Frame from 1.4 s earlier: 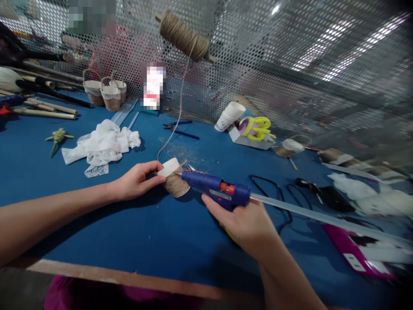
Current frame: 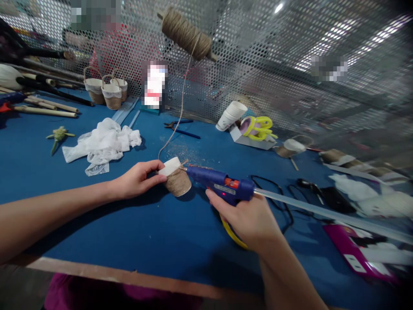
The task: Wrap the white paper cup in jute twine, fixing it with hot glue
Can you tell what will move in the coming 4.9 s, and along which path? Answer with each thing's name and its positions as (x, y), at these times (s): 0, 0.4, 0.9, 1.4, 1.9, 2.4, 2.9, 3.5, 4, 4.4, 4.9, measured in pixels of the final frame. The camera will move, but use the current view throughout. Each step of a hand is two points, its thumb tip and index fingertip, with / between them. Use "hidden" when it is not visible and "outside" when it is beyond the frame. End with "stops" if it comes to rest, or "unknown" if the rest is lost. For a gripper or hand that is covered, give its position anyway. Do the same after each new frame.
twine-wrapped white paper cup: (176, 177) (176, 177) (175, 176) (176, 177) (176, 176) (175, 176) (176, 176) (175, 176) (169, 169) (171, 174) (176, 183)
blue hot glue gun: (225, 185) (225, 184) (219, 191) (223, 188) (224, 181) (223, 186) (223, 187) (223, 178) (231, 156) (213, 157) (214, 162)
left hand: (166, 177)/(164, 179) (166, 178)/(164, 180) (166, 177)/(164, 178) (167, 177)/(164, 178) (166, 176)/(163, 179) (166, 177)/(163, 179) (167, 177)/(164, 178) (166, 176)/(163, 179) (162, 169)/(157, 170) (163, 172)/(160, 173) (167, 183)/(164, 184)
right hand: (214, 190)/(209, 190) (215, 193)/(204, 189) (210, 199)/(199, 197) (213, 199)/(203, 195) (211, 185)/(206, 187) (209, 199)/(203, 193) (209, 198)/(202, 194) (208, 183)/(210, 194) (224, 159)/(227, 169) (214, 157)/(214, 156) (188, 159)/(178, 165)

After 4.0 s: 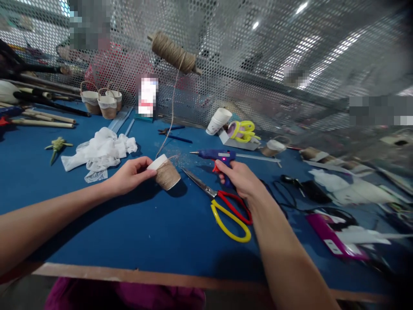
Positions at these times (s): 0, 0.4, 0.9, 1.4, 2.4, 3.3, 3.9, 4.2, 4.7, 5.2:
twine-wrapped white paper cup: (165, 172) (166, 176) (171, 185) (174, 190) (175, 190) (176, 191) (170, 191) (171, 191) (169, 198) (167, 200)
blue hot glue gun: (219, 158) (204, 160) (204, 163) stops
jute twine strand: (172, 119) (172, 119) (171, 124) (169, 129) (174, 129) (173, 129) stops
left hand: (158, 172)/(154, 173) (159, 175)/(156, 177) (163, 184)/(160, 186) (165, 189)/(162, 191) (165, 190)/(160, 190) (167, 200)/(167, 187) (174, 195)/(168, 193) (172, 197)/(168, 194) (172, 191)/(164, 195) (171, 182)/(162, 194)
right hand: (214, 161)/(217, 170) (205, 159)/(205, 159) (180, 162)/(172, 168) (182, 167)/(184, 167) (183, 170)/(184, 173) (182, 169)/(181, 176) (175, 178)/(176, 181) (177, 175)/(178, 179) (174, 178)/(175, 184) (172, 179)/(172, 182)

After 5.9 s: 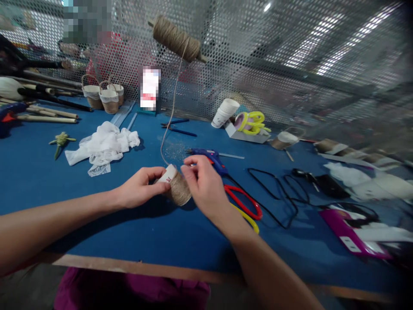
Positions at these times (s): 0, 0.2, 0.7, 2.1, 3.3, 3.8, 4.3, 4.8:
blue hot glue gun: (210, 156) (210, 155) (212, 149) (214, 182) (219, 181) (220, 175) stops
left hand: (171, 186)/(171, 188) (171, 183)/(170, 187) (169, 184)/(168, 188) (165, 177)/(164, 182) stops
right hand: (186, 165)/(188, 164) (210, 157)/(213, 155) (211, 162)/(215, 154) (199, 193)/(204, 202) (202, 196)/(214, 212) (206, 187)/(214, 200) (204, 188)/(212, 198) (205, 185)/(215, 194)

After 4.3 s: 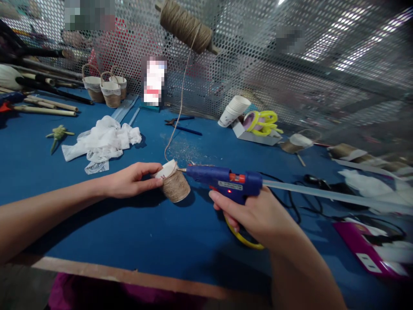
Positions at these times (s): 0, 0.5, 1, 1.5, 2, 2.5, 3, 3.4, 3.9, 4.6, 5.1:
blue hot glue gun: (228, 181) (228, 178) (229, 180) (227, 187) (225, 189) (224, 189) (230, 179) (227, 177) (232, 180) (236, 172) (232, 155)
right hand: (209, 194)/(217, 205) (210, 191)/(220, 201) (210, 193)/(221, 206) (207, 198)/(219, 213) (203, 199)/(214, 213) (203, 200)/(215, 215) (210, 192)/(222, 206) (210, 188)/(218, 200) (211, 194)/(222, 204) (222, 187)/(217, 194) (222, 157)/(223, 165)

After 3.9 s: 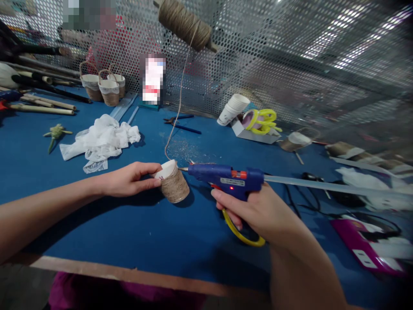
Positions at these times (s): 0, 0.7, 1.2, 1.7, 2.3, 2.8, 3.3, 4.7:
twine-wrapped white paper cup: (173, 182) (172, 181) (172, 180) (174, 182) (181, 193) (180, 194) (182, 196) (183, 192)
blue hot glue gun: (230, 178) (235, 170) (230, 153) (214, 155) (222, 160) stops
jute twine strand: (177, 115) (177, 115) (177, 115) (177, 115) (194, 116) (187, 121) (185, 120) (186, 116)
left hand: (163, 182)/(163, 186) (163, 181)/(161, 186) (164, 180)/(158, 185) (164, 183)/(166, 186) (170, 192)/(167, 196) (171, 192)/(166, 196) (170, 194)/(166, 198) (167, 196)/(170, 198)
right hand: (210, 192)/(220, 202) (221, 185)/(216, 192) (221, 155)/(222, 163) (208, 153)/(207, 161) (210, 153)/(204, 158) (205, 157)/(202, 164) (197, 160)/(194, 168) (191, 164)/(195, 180)

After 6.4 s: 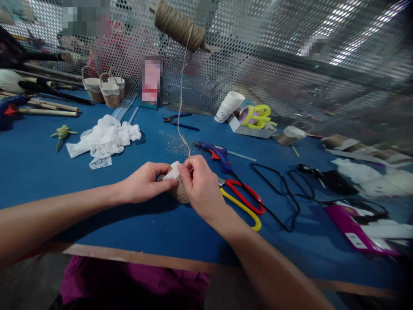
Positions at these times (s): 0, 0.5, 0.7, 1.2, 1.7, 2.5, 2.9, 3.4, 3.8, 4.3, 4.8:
twine-wrapped white paper cup: (177, 183) (181, 180) (180, 179) (174, 170) stops
blue hot glue gun: (217, 152) (218, 153) (217, 152) (225, 147) (219, 162) (218, 169) (216, 170) (215, 172) (218, 172) (221, 171) (222, 168)
left hand: (177, 181)/(170, 187) (174, 182)/(170, 187) (173, 182)/(170, 185) (167, 171)/(165, 175) (167, 170)/(164, 175) (167, 170)/(166, 174) (167, 170)/(167, 174) (167, 170)/(168, 173) (166, 172)/(167, 175) stops
right hand: (179, 165)/(184, 172) (216, 157)/(221, 161) (216, 153)/(218, 156) (212, 160)/(209, 162) (204, 175)/(208, 184) (205, 180)/(215, 194) (204, 180)/(210, 190) (206, 180)/(207, 189) unknown

